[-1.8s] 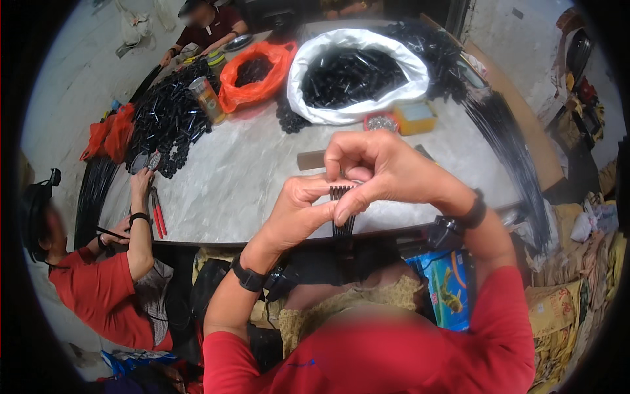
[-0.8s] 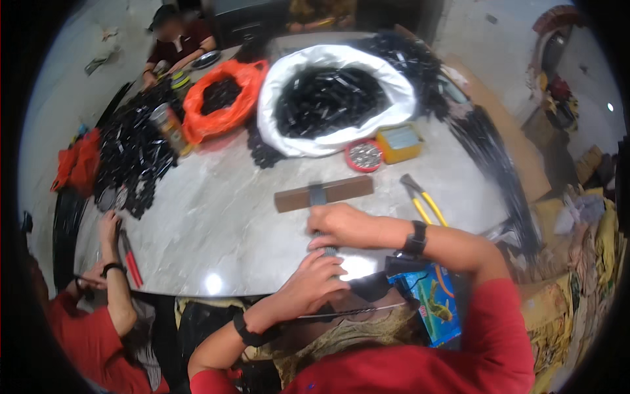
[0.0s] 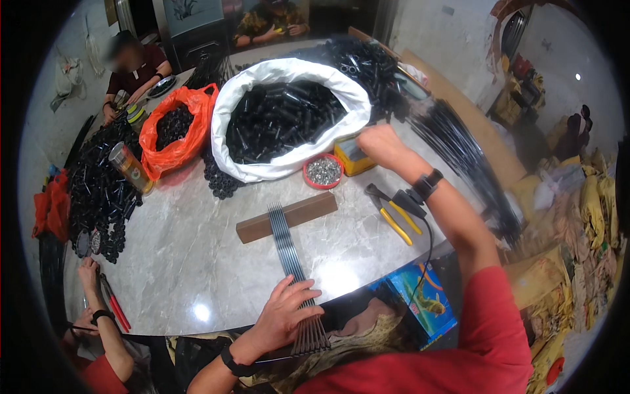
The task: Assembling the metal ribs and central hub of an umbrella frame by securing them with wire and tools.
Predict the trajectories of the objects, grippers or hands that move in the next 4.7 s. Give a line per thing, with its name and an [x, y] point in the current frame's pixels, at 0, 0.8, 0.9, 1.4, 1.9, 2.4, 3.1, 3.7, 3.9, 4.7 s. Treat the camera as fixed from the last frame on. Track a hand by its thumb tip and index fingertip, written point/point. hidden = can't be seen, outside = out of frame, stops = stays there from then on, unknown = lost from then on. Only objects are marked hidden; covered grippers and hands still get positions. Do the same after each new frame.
thin straight metal wire pin: hidden [294, 208] [293, 209] [292, 209] [291, 208] [287, 208] [282, 210] [278, 210] [275, 211] [274, 214]
right hand: [366, 146]/[367, 145] [310, 196]/[308, 195] [309, 200]/[306, 199] unknown

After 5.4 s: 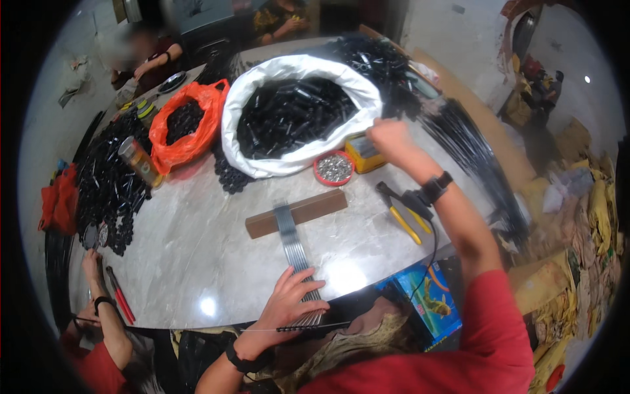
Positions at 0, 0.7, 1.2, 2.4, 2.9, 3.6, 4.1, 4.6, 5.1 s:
right hand: [379, 138]/[377, 138] [315, 192]/[314, 190] [313, 194]/[312, 191] [313, 192]/[312, 192] [312, 193]/[310, 193] [309, 193]/[307, 191] [305, 194]/[304, 192] [302, 193]/[302, 191] [299, 195]/[297, 192]

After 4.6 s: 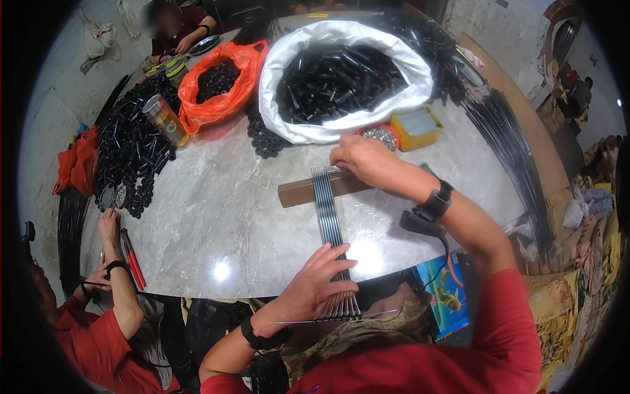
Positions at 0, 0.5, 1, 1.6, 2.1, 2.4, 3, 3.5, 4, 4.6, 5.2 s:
bundle of black metal umbrella ribs: [331, 239] [330, 241] [334, 236] [322, 258] [283, 357] [355, 338] [494, 335] [391, 390] [364, 335] [359, 308] [380, 317]
thin straight metal wire pin: [322, 178] [321, 180] hidden hidden hidden hidden hidden hidden hidden [357, 306] hidden
thin straight metal wire pin: [329, 170] [324, 173] hidden hidden hidden hidden hidden hidden hidden [355, 301] hidden
left hand: [348, 296]/[354, 288] [349, 296]/[353, 288] [348, 293]/[356, 284] [329, 340]/[338, 338] [264, 375]/[253, 366] [331, 347]/[330, 329] [487, 351]/[493, 321] [434, 348]/[436, 339] [377, 357]/[380, 347] [379, 347]/[380, 346] [380, 328]/[384, 331]
right hand: [340, 165]/[339, 163] [337, 166]/[334, 163] [336, 166]/[319, 155] [336, 202]/[315, 200] [392, 341]/[375, 325] [452, 331]/[448, 308] [529, 338]/[529, 327] [458, 374]/[462, 364] [375, 316]/[373, 309] [371, 317]/[367, 311] [402, 340]/[387, 292]

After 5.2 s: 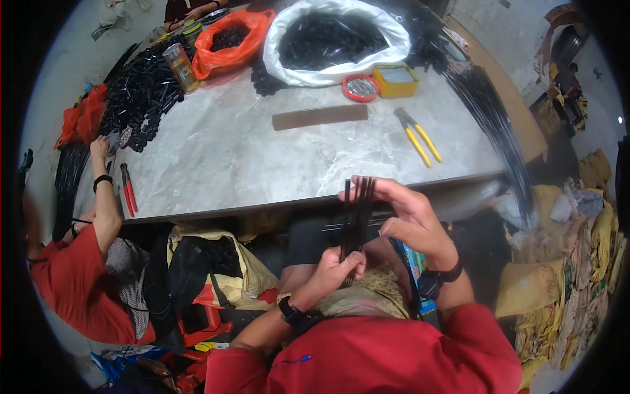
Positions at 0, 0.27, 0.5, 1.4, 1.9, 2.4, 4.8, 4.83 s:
bundle of black metal umbrella ribs: [354, 227] [353, 229] [350, 243] [345, 258] [344, 262] [342, 278] stops
left hand: [357, 253]/[362, 261] [335, 248]/[357, 250] [334, 233]/[347, 245] [355, 298]/[353, 291] [352, 291]/[350, 289] [349, 307]/[354, 296] [320, 223]/[321, 219] [321, 223]/[322, 219]
right hand: [373, 228]/[358, 179] [359, 216]/[338, 182] [390, 230]/[366, 214] [335, 202]/[321, 200] [341, 212]/[325, 210] [331, 226]/[317, 230] [327, 235]/[312, 240] [327, 235]/[312, 240]

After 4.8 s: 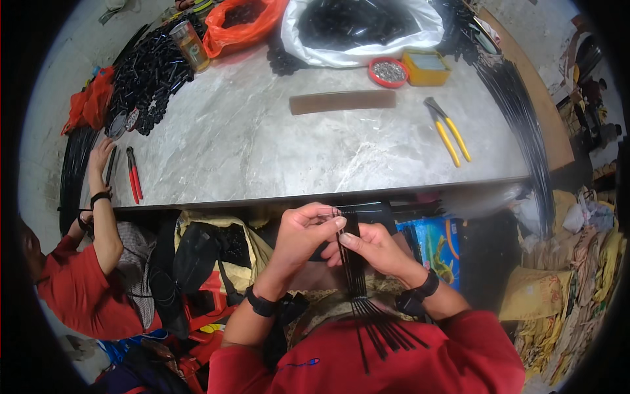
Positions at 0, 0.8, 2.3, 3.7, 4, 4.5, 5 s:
bundle of black metal umbrella ribs: [356, 281] [355, 277] [353, 271] [359, 269] [360, 264] [359, 263] [358, 272]
small black plastic piece: hidden hidden hidden hidden hidden [324, 33] [311, 173]
left hand: [339, 222]/[341, 218] [336, 219]/[337, 216] [286, 81]/[280, 79] [301, 77]/[301, 73] [322, 43]/[317, 38] [328, 38]/[323, 35] [308, 174]/[313, 167]
right hand: [345, 235]/[328, 238] [342, 233]/[328, 236] [342, 223]/[327, 227] [348, 224]/[332, 227] [347, 221]/[333, 224] [346, 222]/[332, 225] [351, 230]/[335, 233]

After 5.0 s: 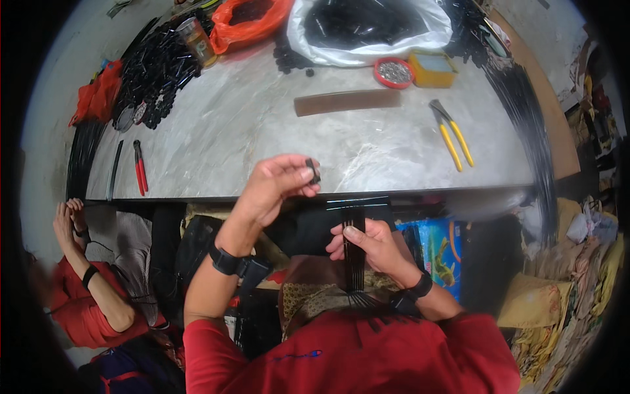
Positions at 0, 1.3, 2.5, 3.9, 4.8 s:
bundle of black metal umbrella ribs: [354, 271] [352, 274] [350, 275] stops
thin straight metal wire pin: [356, 207] [355, 212] [351, 212] [337, 217] [336, 216]
thin straight metal wire pin: [356, 200] [354, 206] [351, 205] [336, 212] [336, 212]
small black plastic piece: [312, 171] [324, 201] [327, 201] [308, 208] [310, 211]
left hand: [309, 172]/[314, 165] [319, 205]/[327, 198] [321, 208]/[332, 197] [310, 225]/[311, 203] [312, 228]/[310, 205]
right hand: [349, 229]/[334, 231] [347, 234]/[331, 234] [343, 235]/[328, 236] [323, 238]/[322, 226] [326, 235]/[326, 228]

